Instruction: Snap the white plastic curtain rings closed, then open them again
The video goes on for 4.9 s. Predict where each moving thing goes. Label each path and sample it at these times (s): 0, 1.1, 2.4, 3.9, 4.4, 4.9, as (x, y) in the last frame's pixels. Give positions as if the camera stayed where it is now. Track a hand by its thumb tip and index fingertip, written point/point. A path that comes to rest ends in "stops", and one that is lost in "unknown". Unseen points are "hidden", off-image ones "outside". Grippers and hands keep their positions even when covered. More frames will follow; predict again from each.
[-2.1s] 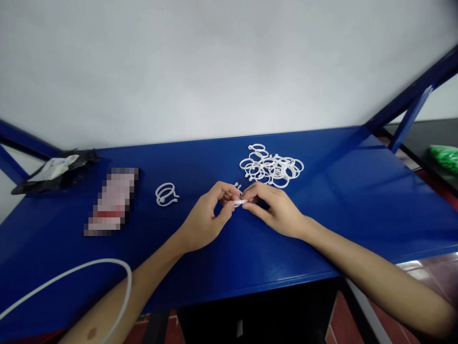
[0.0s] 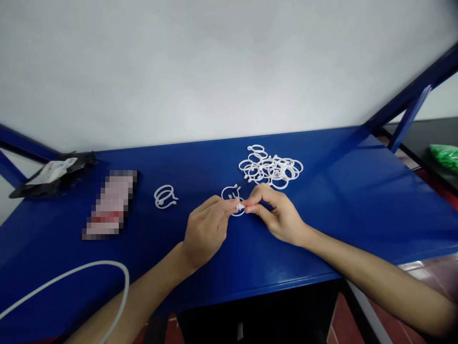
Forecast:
white plastic curtain ring: (240, 204) (278, 166) hidden hidden hidden hidden
white plastic curtain ring: (230, 194) (230, 194) (230, 194) (239, 196) (234, 206) (240, 203)
left hand: (232, 206)/(242, 205) (245, 221)/(237, 215) (239, 205)/(241, 200) (235, 202)/(237, 206) (242, 206)/(239, 218) (236, 200)/(237, 193)
right hand: (246, 206)/(246, 210) (274, 163)/(270, 160) (245, 207)/(242, 207) (249, 206)/(242, 191) (244, 210)/(243, 210) (245, 204)/(245, 201)

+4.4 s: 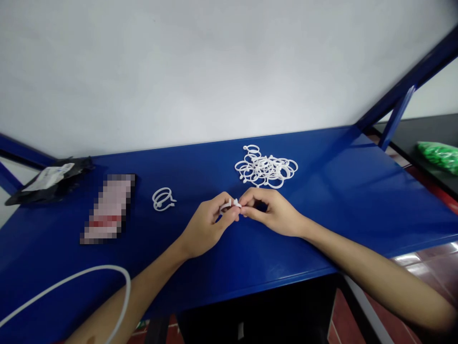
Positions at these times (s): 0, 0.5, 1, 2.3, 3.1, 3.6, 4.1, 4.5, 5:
white plastic curtain ring: (230, 205) (237, 203) (239, 211) (267, 167) (268, 144) hidden hidden hidden hidden
white plastic curtain ring: (161, 196) (161, 196) (161, 196) hidden hidden hidden (221, 203) (232, 196) (235, 205)
left hand: (239, 206)/(236, 217) (232, 200)/(233, 194) (235, 205)/(244, 201) (176, 187)/(168, 180) (180, 180)/(182, 176) (195, 179)/(201, 168) (223, 196)/(231, 181) (227, 196)/(224, 182) (230, 198)/(231, 200)
right hand: (240, 210)/(240, 209) (242, 203)/(241, 201) (243, 210)/(244, 214) (262, 167)/(258, 163) (268, 149)/(268, 151) (268, 179)/(265, 179) (244, 203)/(239, 196) (234, 202)/(238, 190) (238, 202)/(236, 207)

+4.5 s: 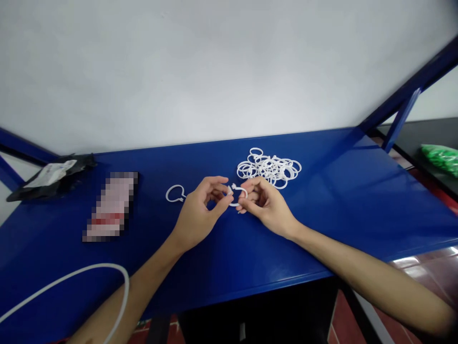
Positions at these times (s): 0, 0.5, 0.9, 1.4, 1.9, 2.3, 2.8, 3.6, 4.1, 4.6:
white plastic curtain ring: (238, 196) (241, 205) (243, 208) (260, 159) hidden hidden hidden hidden hidden hidden
white plastic curtain ring: (175, 194) (175, 194) (175, 194) (195, 193) (212, 191) (232, 198) (236, 199) (261, 179) (268, 173) hidden
left hand: (231, 196)/(228, 182) (234, 198)/(235, 200) (235, 203)/(237, 203) (194, 190)/(186, 186) (215, 199)/(216, 188) (230, 200)/(232, 204) (229, 195)/(231, 198) (227, 195)/(230, 183) (219, 193)/(218, 180) (219, 194)/(217, 180)
right hand: (239, 202)/(243, 190) (242, 202)/(241, 207) (244, 209)/(245, 213) (255, 161)/(254, 161) (259, 160)/(256, 158) (242, 205)/(234, 197) (242, 200)/(239, 200) (259, 182)/(257, 184) (263, 175)/(258, 173) (239, 225)/(234, 215)

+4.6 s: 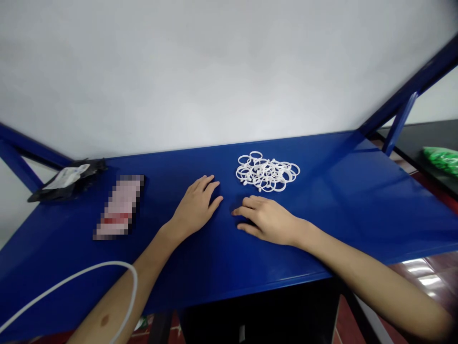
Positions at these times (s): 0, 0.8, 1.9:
right hand: (238, 226)/(234, 216) (238, 225)/(234, 215) (259, 186)/(258, 185)

